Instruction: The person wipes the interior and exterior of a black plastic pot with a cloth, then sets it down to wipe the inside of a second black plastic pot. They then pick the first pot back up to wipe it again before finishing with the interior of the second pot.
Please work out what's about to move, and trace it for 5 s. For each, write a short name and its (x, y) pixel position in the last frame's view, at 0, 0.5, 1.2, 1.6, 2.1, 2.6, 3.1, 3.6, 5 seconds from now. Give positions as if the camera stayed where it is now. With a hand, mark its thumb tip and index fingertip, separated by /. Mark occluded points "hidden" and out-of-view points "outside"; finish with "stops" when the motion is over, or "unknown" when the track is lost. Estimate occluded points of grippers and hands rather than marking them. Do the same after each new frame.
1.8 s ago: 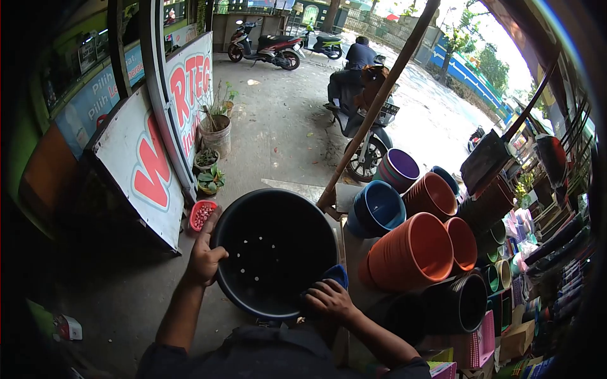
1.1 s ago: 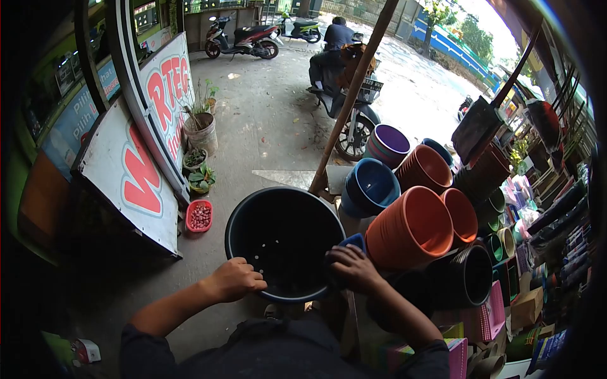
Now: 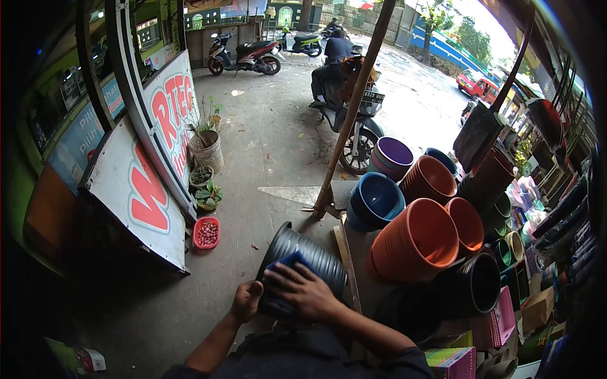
black plastic pot: (302, 272) (302, 257) (312, 289) (310, 261) (318, 290) (336, 282) (397, 309) (429, 311) (410, 311)
dark blue cloth: (287, 272) (300, 265) (317, 255) (371, 270) (359, 257) (386, 292) (448, 339) (460, 350) (391, 351)
left hand: (259, 283)/(269, 292) (242, 270)/(263, 258) (284, 283)/(292, 282) (268, 265)/(286, 267) (297, 282)/(302, 280) (320, 276)/(326, 276) (392, 333)/(400, 327) (410, 334)/(420, 335) (353, 328)/(364, 321)
right hand: (286, 309)/(271, 282) (345, 269)/(332, 260) (323, 268)/(315, 251) (366, 264)/(352, 256) (358, 263)/(352, 262) (383, 300)/(380, 290) (456, 334)/(453, 327) (459, 342)/(465, 337) (392, 348)/(401, 352)

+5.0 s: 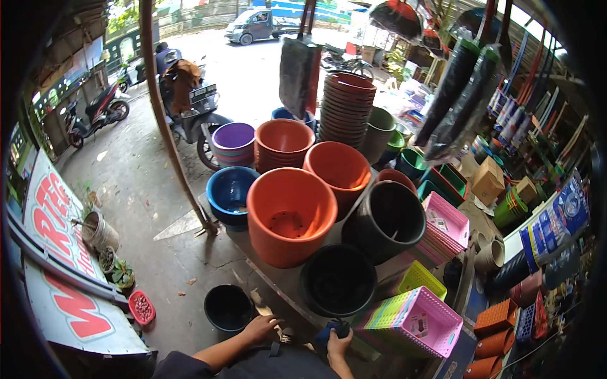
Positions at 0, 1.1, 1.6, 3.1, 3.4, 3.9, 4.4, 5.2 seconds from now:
black plastic pot: (229, 308) (221, 303) (220, 303) (186, 310) (168, 317) (159, 316) (169, 314) (174, 310)
dark blue cloth: (334, 332) (247, 302) (246, 301) hidden hidden hidden hidden hidden
left hand: (277, 333)/(283, 322) (216, 329)/(212, 328) (214, 323)/(208, 324) (186, 341)/(172, 321) (172, 348)/(164, 335) (166, 348)/(158, 337) (176, 345)/(168, 332) (172, 344)/(163, 326)
right hand: (332, 329)/(346, 326) (248, 300)/(249, 292) (244, 295)/(246, 293) (186, 321)/(184, 314) (213, 316)/(212, 309) (217, 319)/(216, 318) (212, 332)/(211, 331) (175, 328)/(172, 319)

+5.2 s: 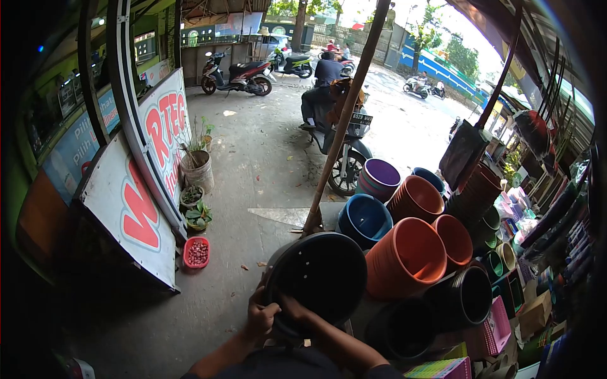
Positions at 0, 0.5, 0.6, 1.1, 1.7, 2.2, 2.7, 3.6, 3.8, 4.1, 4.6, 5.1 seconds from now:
black plastic pot: (316, 282) (308, 304) (301, 296) (310, 303) (298, 301) (291, 286) (283, 277) (280, 260) (276, 270) (283, 254) (277, 269) (281, 295)
dark blue cloth: hidden hidden hidden (303, 287) (343, 301) (301, 324) (301, 318) (293, 309) (315, 296) (300, 302) (305, 305) (358, 270)
left hand: (272, 308)/(277, 290) (266, 306)/(279, 287) (264, 303)/(274, 284) (278, 308)/(282, 310) (267, 295)/(272, 291) (259, 289)/(260, 278) (251, 294)/(249, 276) (257, 307)/(239, 278) (237, 298)/(230, 262) (256, 296)/(240, 268) (269, 321)/(269, 309) (253, 325)/(258, 319)
right hand: (276, 296)/(272, 287) (325, 305)/(325, 300) (324, 308)/(324, 301) (324, 273)/(294, 274) (326, 325)/(318, 309) (294, 352)/(291, 323) (300, 326)/(294, 315) (292, 318)/(289, 311) (310, 310)/(304, 304) (297, 311)/(292, 304) (308, 313)/(298, 306) (355, 285)/(352, 272)

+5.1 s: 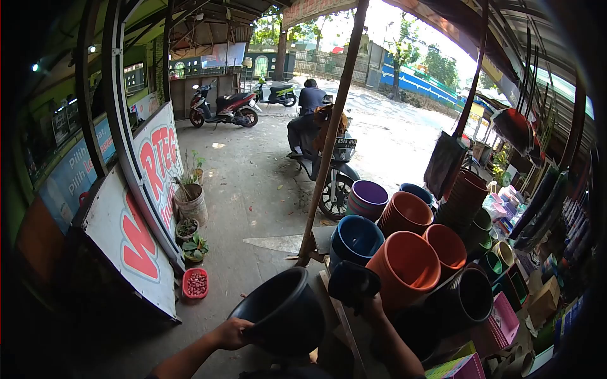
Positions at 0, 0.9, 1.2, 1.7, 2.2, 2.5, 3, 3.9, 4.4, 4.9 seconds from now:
black plastic pot: (282, 313) (297, 309) (296, 330) (290, 287) (286, 283) (301, 322) (294, 300) (297, 306) (309, 318) (303, 312)
dark blue cloth: (353, 283) (278, 317) (302, 298) (290, 303) (279, 309) (288, 288) (350, 296) (356, 283) (341, 290) (356, 283)
left hand: (258, 342)/(262, 336) (250, 317)/(256, 332) (255, 321)/(255, 337) (227, 289)/(252, 283) (232, 292)/(259, 290) (270, 317)/(277, 319) (246, 304)/(263, 306) (259, 306)/(269, 308) (287, 322)/(289, 317) (271, 321)/(273, 312)
right hand: (351, 298)/(347, 286) (279, 353)/(265, 333) (312, 309)/(300, 295) (316, 315)/(305, 312) (267, 342)/(263, 315) (297, 301)/(287, 283) (340, 293)/(325, 290) (356, 285)/(342, 282) (343, 294)/(338, 294) (350, 302)/(348, 285)

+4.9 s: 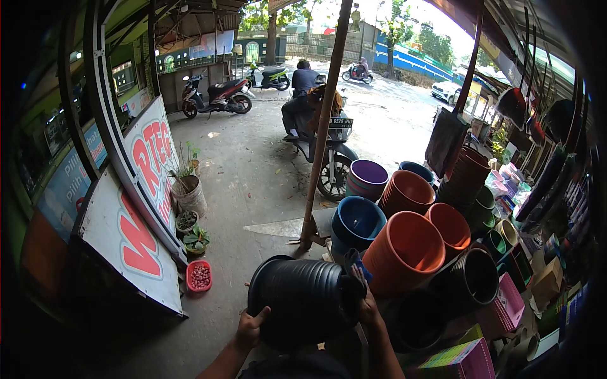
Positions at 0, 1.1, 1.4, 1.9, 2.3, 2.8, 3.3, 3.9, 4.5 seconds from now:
black plastic pot: (305, 300) (391, 316) (420, 319) (402, 323) (401, 324) (402, 323) (411, 325) stops
dark blue cloth: (358, 270) (457, 342) (466, 343) (429, 346) (427, 346) (428, 347) (389, 345) (331, 331) (317, 313)
left hand: (272, 314)/(274, 304) (398, 346)/(405, 341) (417, 342)/(426, 341) (397, 337)/(402, 338) (395, 338)/(399, 338) (395, 339)/(402, 338) (349, 346)/(355, 341) (257, 346)/(255, 345) (276, 323)/(270, 320)
right hand: (352, 291)/(349, 272) (458, 340)/(464, 333) (459, 341)/(476, 335) (424, 347)/(438, 344) (422, 347)/(436, 343) (423, 349)/(435, 346) (391, 347)/(391, 344) (332, 330)/(334, 328) (318, 309)/(321, 307)

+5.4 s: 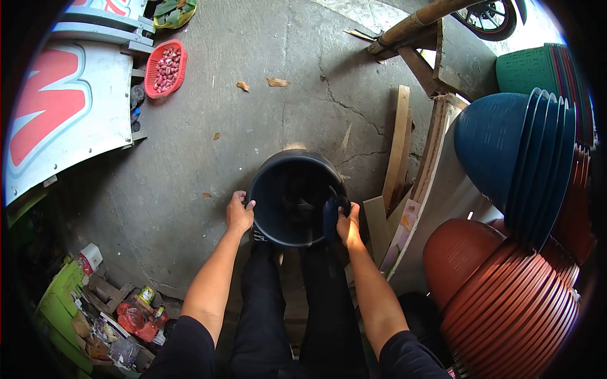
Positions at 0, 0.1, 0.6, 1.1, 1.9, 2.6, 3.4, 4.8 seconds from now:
black plastic pot: (296, 200) (296, 201) (288, 266) outside hidden hidden hidden hidden
dark blue cloth: (335, 214) (335, 215) (357, 276) hidden hidden hidden hidden hidden
left hand: (252, 203)/(243, 195) (252, 204)/(243, 196) (236, 275)/(233, 234) outside unknown
right hand: (340, 207)/(346, 204) (340, 208)/(344, 205) (364, 281)/(366, 268) (282, 343)/(305, 331) outside outside/(333, 374) outside unknown

